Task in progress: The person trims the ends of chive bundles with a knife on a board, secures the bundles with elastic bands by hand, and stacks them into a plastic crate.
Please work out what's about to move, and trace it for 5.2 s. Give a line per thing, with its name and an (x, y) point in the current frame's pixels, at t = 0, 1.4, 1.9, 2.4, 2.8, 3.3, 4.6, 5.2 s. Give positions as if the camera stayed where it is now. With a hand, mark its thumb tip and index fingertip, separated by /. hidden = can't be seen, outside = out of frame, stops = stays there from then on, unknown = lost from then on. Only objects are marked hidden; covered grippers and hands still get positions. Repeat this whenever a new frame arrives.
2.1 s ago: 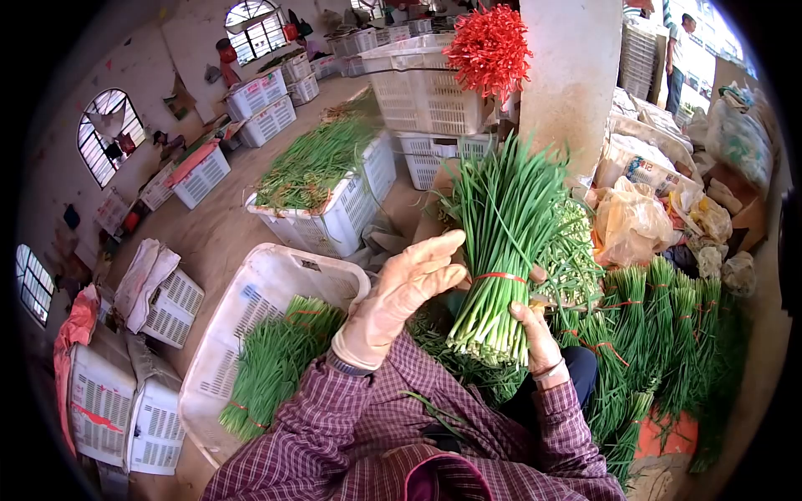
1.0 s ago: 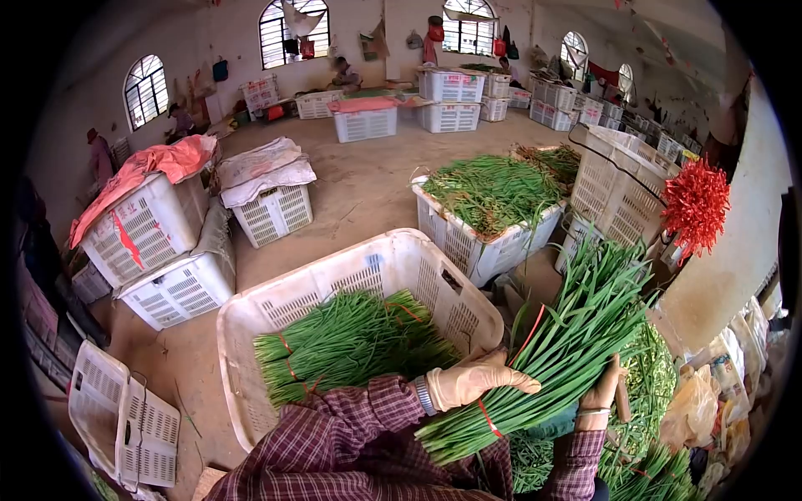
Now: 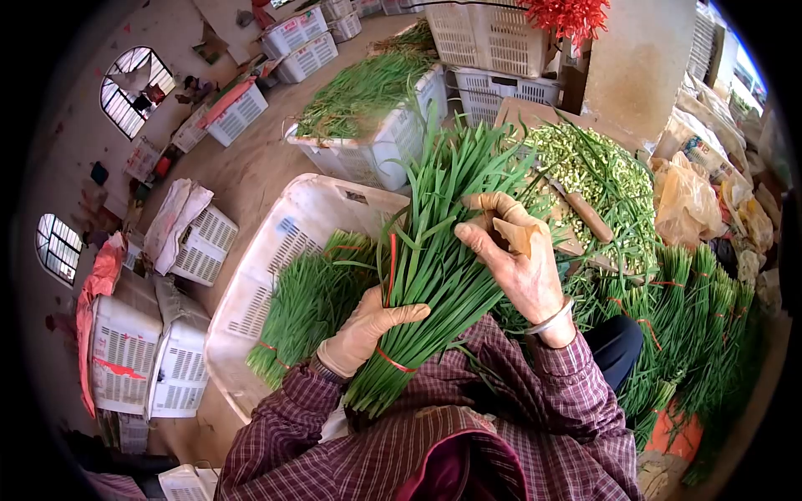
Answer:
large chive bundle with red tie: (426, 282) (441, 276) (447, 283) (439, 289) (464, 291) (464, 289) (453, 295) (451, 294)
left hand: (428, 309)/(435, 282) (443, 318)/(440, 284) (428, 317)/(432, 295) (410, 314)/(412, 298) (436, 331)/(437, 311) (443, 342)/(433, 299) (441, 326)/(439, 295) (436, 326)/(425, 285)
right hand: (466, 236)/(469, 231) (431, 264)/(447, 265) (586, 207)/(570, 196) (503, 308)/(518, 314) (590, 176)/(588, 175) (530, 204)/(529, 196) (482, 274)/(490, 271) (457, 287)/(471, 281)

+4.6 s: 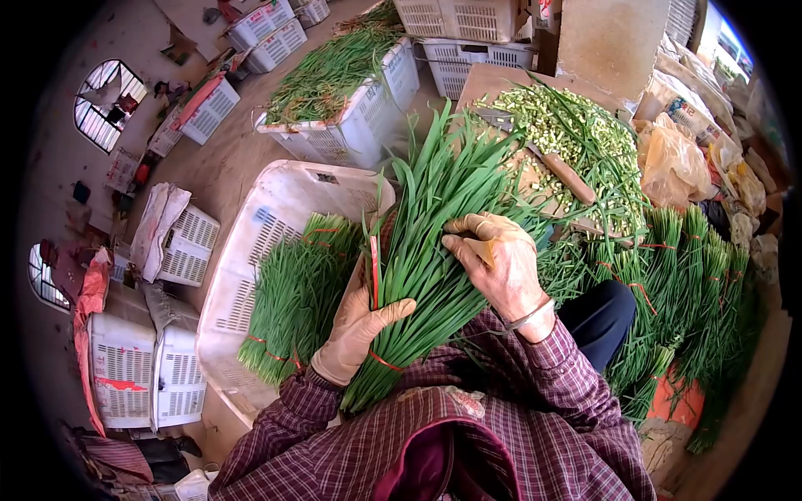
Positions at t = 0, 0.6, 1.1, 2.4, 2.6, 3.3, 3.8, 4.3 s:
large chive bundle with red tie: (424, 269) (422, 269) (414, 260) (413, 278) (431, 265) (400, 239) (422, 228) (445, 235)
left hand: (412, 303)/(410, 271) (408, 303)/(395, 261) (405, 301)/(389, 254) (415, 305)/(415, 276) (406, 298)/(404, 268) (358, 235)/(374, 223) (395, 232)/(405, 212) (424, 252)/(431, 228)
right hand: (450, 244)/(459, 241) (427, 260)/(443, 253) (506, 206)/(502, 218) (426, 237)/(423, 211) (502, 159)/(509, 151) (515, 236)/(527, 238) (545, 182)/(539, 160) (485, 168)/(484, 157)

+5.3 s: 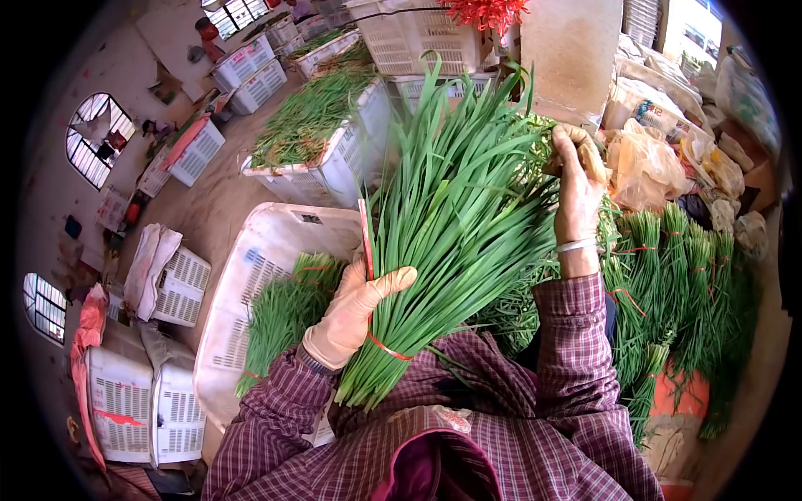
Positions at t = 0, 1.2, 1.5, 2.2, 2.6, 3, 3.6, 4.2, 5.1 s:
large chive bundle with red tie: (432, 257) (416, 250) (402, 214) (432, 236) (575, 283) (567, 360) (557, 365) (560, 360) (572, 366)
left hand: (412, 275)/(410, 246) (365, 219)/(403, 224) (329, 272)/(316, 231) (382, 208)/(448, 196) (414, 267)/(485, 199) (485, 268)/(514, 260) (501, 269)/(499, 258) (501, 305)/(509, 283) (467, 280)/(476, 272)
right hand: (561, 130)/(551, 133) (426, 295)/(390, 239) (390, 239)/(409, 167) (426, 320)/(439, 178) (587, 343)/(600, 227) (558, 401)/(599, 333) (548, 405)/(587, 337) (549, 402)/(585, 341) (557, 403)/(599, 344)

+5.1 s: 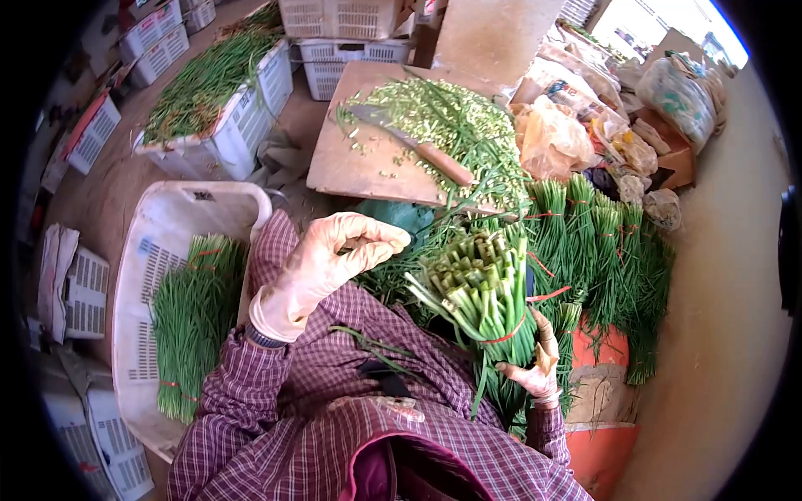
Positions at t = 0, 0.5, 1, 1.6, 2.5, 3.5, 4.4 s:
large chive bundle with red tie: (501, 332) (501, 336) (500, 333) (495, 333) (500, 340) (487, 347) (499, 326)
single chive leaf: hidden hidden (427, 292) (317, 185) hidden hidden hidden
left hand: (388, 253)/(395, 243) (412, 290)/(410, 259) (414, 276)/(411, 269) (187, 140)/(184, 143) (388, 223)/(392, 202) (426, 274)/(430, 260) (307, 174)/(294, 151)
right hand: (493, 370)/(526, 308) (491, 366)/(523, 306) (492, 364)/(522, 304) (491, 364)/(520, 306) (494, 370)/(524, 311) (484, 377)/(508, 318) (495, 361)/(526, 311)

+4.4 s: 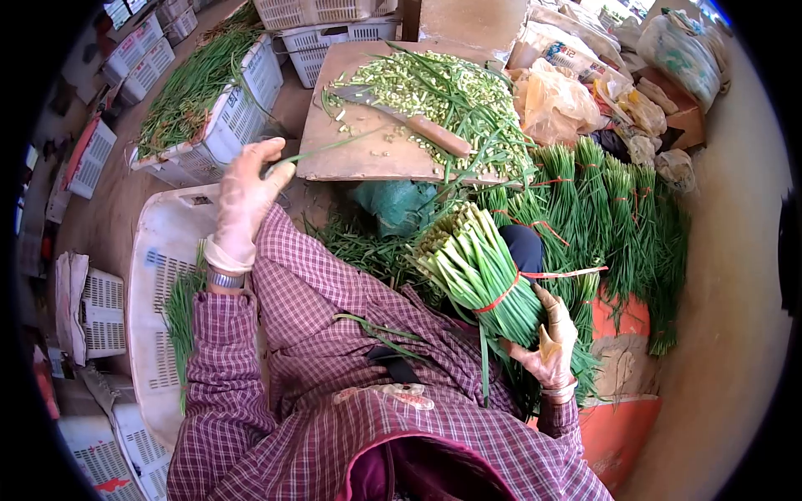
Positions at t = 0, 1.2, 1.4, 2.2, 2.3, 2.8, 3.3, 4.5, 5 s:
large chive bundle with red tie: (508, 304) (163, 241) (140, 191) (195, 194) (205, 190) (221, 179) (217, 118) (202, 266) (206, 269)
left hand: (289, 165)/(275, 143) (152, 342)/(123, 290) (143, 372)/(138, 366) (210, 302)/(208, 311) (213, 303)/(210, 311) (200, 290)/(202, 293) (255, 353)/(235, 301) (240, 396)/(238, 390) (242, 403)/(242, 405)
right hand: (505, 342)/(535, 288) (198, 272)/(153, 188) (179, 200)/(134, 146) (212, 208)/(186, 156) (222, 205)/(199, 149) (240, 198)/(217, 136) (262, 128)/(230, 71) (214, 258)/(184, 255) (218, 262)/(206, 256)

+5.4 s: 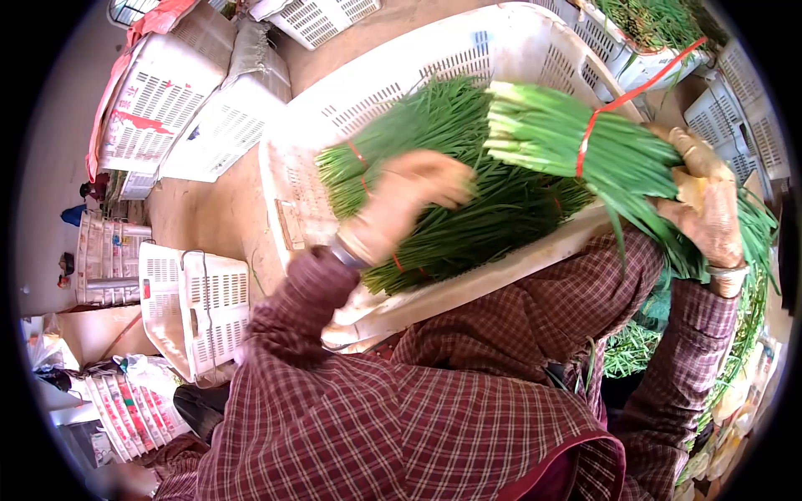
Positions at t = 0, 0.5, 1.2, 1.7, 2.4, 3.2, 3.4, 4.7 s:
large chive bundle with red tie: (633, 165) (568, 150) (475, 226) (449, 237) (458, 261) (486, 254) stops
left hand: (462, 181)/(469, 174) (422, 273)/(412, 220) (412, 243)/(423, 206) (404, 236)/(419, 205) (421, 255)/(420, 197) (430, 288)/(437, 229) (462, 252)/(476, 222) (586, 177)/(583, 175)
right hand: (661, 187)/(656, 140) (606, 176)/(590, 138) (477, 233)/(451, 211) (454, 240)/(424, 217) (455, 269)/(426, 244) (613, 162)/(611, 150) (691, 249)/(690, 227) (692, 436)/(696, 427)

